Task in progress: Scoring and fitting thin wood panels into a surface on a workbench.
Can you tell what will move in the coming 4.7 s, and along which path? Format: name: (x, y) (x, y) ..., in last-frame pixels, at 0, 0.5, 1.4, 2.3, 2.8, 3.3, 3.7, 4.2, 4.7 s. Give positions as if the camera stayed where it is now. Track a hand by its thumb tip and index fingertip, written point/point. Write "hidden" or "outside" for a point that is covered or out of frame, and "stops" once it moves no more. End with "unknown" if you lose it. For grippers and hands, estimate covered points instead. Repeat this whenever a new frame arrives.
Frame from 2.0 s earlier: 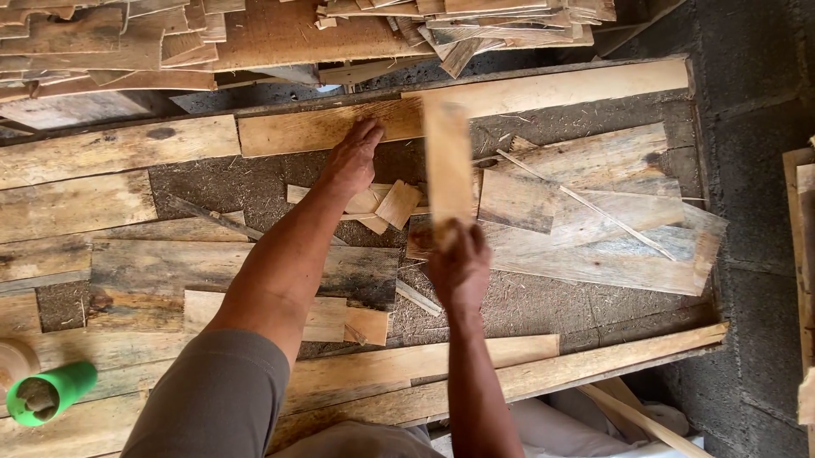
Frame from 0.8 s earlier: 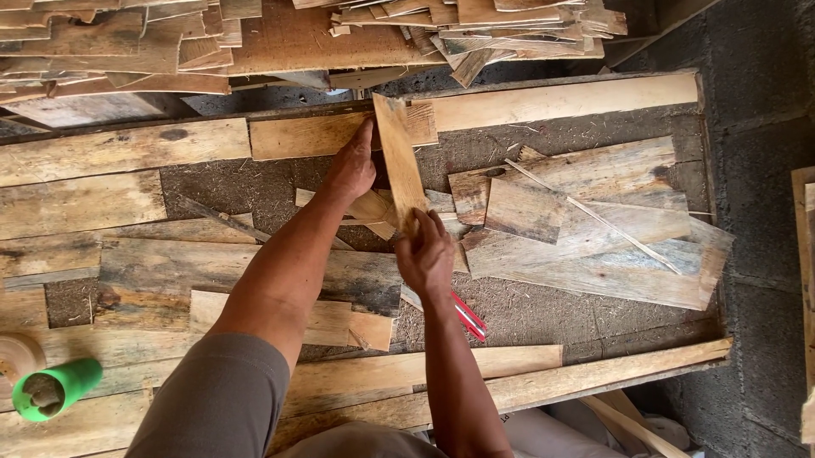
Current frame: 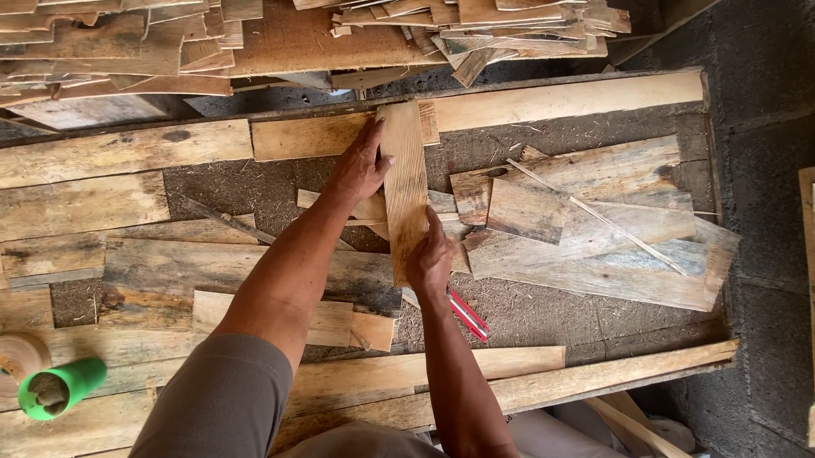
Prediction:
red utility knife: (466, 314) (466, 314) (466, 314) (466, 314) (466, 314) (466, 314) (466, 314) (449, 303) (464, 253)
left hand: (391, 157)/(377, 115) (403, 173)/(384, 125) (401, 171)/(387, 126) (398, 169)/(386, 124) (398, 171)/(386, 126) (395, 171)/(385, 128) (386, 153)/(398, 126) (392, 142)/(396, 125) (396, 131)/(389, 111)
right hand: (434, 233)/(430, 208) (407, 231)/(426, 205) (383, 244)/(424, 207) (383, 244)/(423, 204) (383, 245)/(423, 205) (377, 245)/(420, 207) (389, 243)/(425, 210) (452, 309)/(463, 298) (469, 269)/(476, 253)

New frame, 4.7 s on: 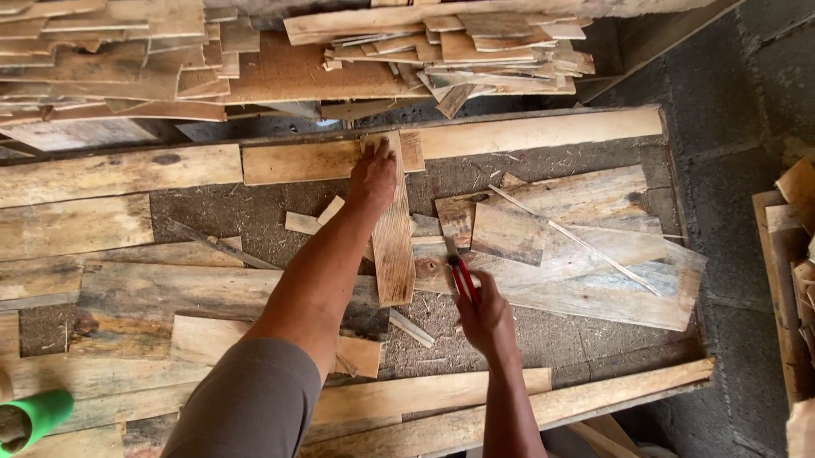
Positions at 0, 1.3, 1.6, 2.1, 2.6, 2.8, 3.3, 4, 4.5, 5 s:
red utility knife: (463, 277) (399, 160) (399, 167) (404, 187) (407, 201) (406, 170) (399, 154) (401, 176) (403, 194) (405, 182)
left hand: (391, 157)/(384, 137) (389, 158)/(388, 144) (381, 166)/(390, 160) (388, 167)/(389, 153) (380, 174)/(388, 150) (382, 174)/(386, 156) (382, 173)/(386, 159) (377, 168)/(391, 153) (386, 171)/(389, 151) (378, 172)/(384, 156)
right hand: (464, 290)/(471, 275) (424, 180)/(408, 148) (422, 192)/(408, 163) (418, 205)/(411, 179) (423, 224)/(415, 195) (421, 189)/(413, 158) (414, 173)/(410, 146) (420, 191)/(408, 172) (419, 208)/(410, 183) (416, 199)/(412, 178)

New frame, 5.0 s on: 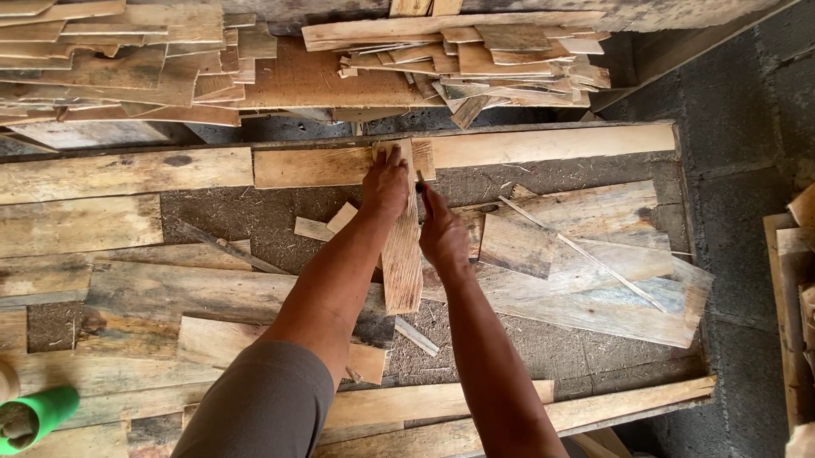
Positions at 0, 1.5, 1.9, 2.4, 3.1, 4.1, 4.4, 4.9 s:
red utility knife: (422, 193) (416, 197) (418, 208) (414, 165) (416, 172) (416, 165) (412, 165) (413, 181)
right hand: (431, 210)/(427, 189) (431, 217)/(422, 195) (431, 225)/(427, 203) (424, 175)/(422, 153) (433, 194)/(421, 169) (428, 179)/(426, 157) (425, 178)/(424, 156) (430, 199)/(417, 178)

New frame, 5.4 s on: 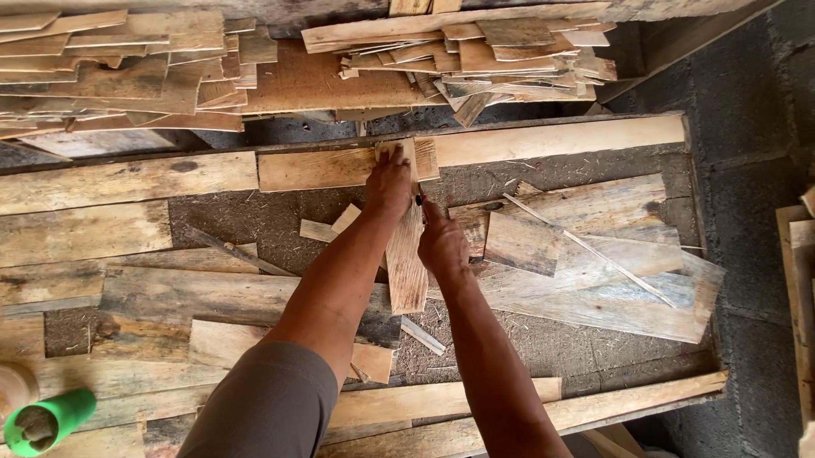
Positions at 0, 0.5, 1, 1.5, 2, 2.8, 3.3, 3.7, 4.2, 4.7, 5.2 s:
golden-brown wood panel: (346, 167) (346, 167) (346, 167) (346, 167) (354, 162) (378, 170) (435, 322) (433, 433) outside outside outside
pale straight-grained wood strip: (405, 229) (406, 224) (399, 226) (403, 225) (424, 227) outside stops
red utility knife: (420, 205) (419, 161) (413, 161) (442, 230) (455, 259) (518, 345) (539, 404) stops
left hand: (399, 179)/(403, 160) (397, 182)/(401, 167) (399, 182)/(401, 164) (404, 189)/(405, 160) (372, 171)/(368, 139) (382, 187)/(383, 143) (426, 306)/(443, 248) (473, 407)/(449, 378) (459, 431)/(461, 417) (462, 444)/(462, 430) (468, 449)/(467, 442)
right hand: (439, 225)/(429, 204) (430, 178)/(429, 154) (433, 179)/(425, 154) (442, 259)/(432, 234) (410, 286)/(450, 258) (487, 342)/(531, 325) (560, 286)/(530, 294) (592, 369)/(550, 384) (539, 432)/(498, 430) (517, 404)/(492, 411) (506, 434)/(486, 430)

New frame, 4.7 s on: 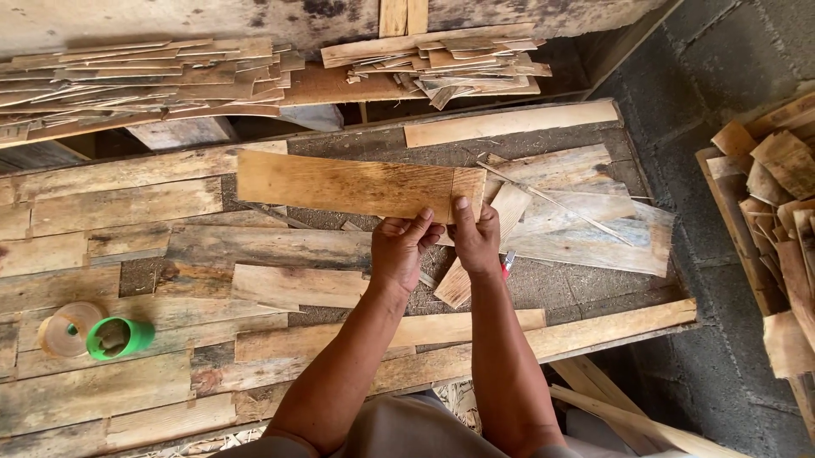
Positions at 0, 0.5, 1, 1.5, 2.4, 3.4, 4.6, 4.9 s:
golden-brown wood panel: (362, 186) (335, 207) (370, 192) (361, 192) (362, 187) (381, 186) (341, 196) (335, 199)
small wood offcut: hidden hidden (486, 188) (531, 229) (531, 269) stops
left hand: (427, 211)/(428, 212) (431, 215)/(432, 216) (446, 213)/(447, 212) (441, 214)/(442, 216) (449, 218)/(451, 214) (451, 217)/(452, 215) (428, 212)/(429, 210) (420, 214)/(421, 213)
right hand: (464, 199)/(451, 215) (454, 200)/(445, 217) (490, 196)/(468, 203) (553, 230)/(523, 235) (474, 224)/(471, 221) (470, 221)/(465, 218) (450, 222)/(446, 203) (448, 211)/(445, 185)

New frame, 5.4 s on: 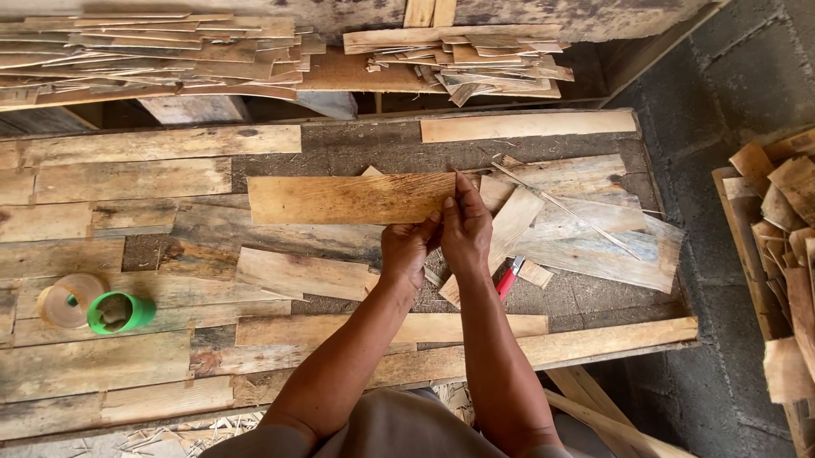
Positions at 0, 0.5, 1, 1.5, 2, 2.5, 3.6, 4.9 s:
golden-brown wood panel: (353, 198) (328, 196) (324, 191) (325, 195) (349, 173) (387, 142) (380, 130) (375, 128)
left hand: (435, 215)/(436, 211) (418, 201)/(419, 200) (415, 197)/(413, 195) (407, 206)/(407, 206) (395, 203)/(390, 200) (305, 167)/(305, 141) (312, 167)/(321, 136) (313, 168)/(320, 138)
right hand: (450, 199)/(456, 172) (435, 206)/(432, 205) (428, 199)/(424, 203) (418, 204)/(413, 207) (422, 182)/(416, 186) (446, 148)/(441, 155) (434, 130)/(432, 134) (421, 137)/(416, 128)

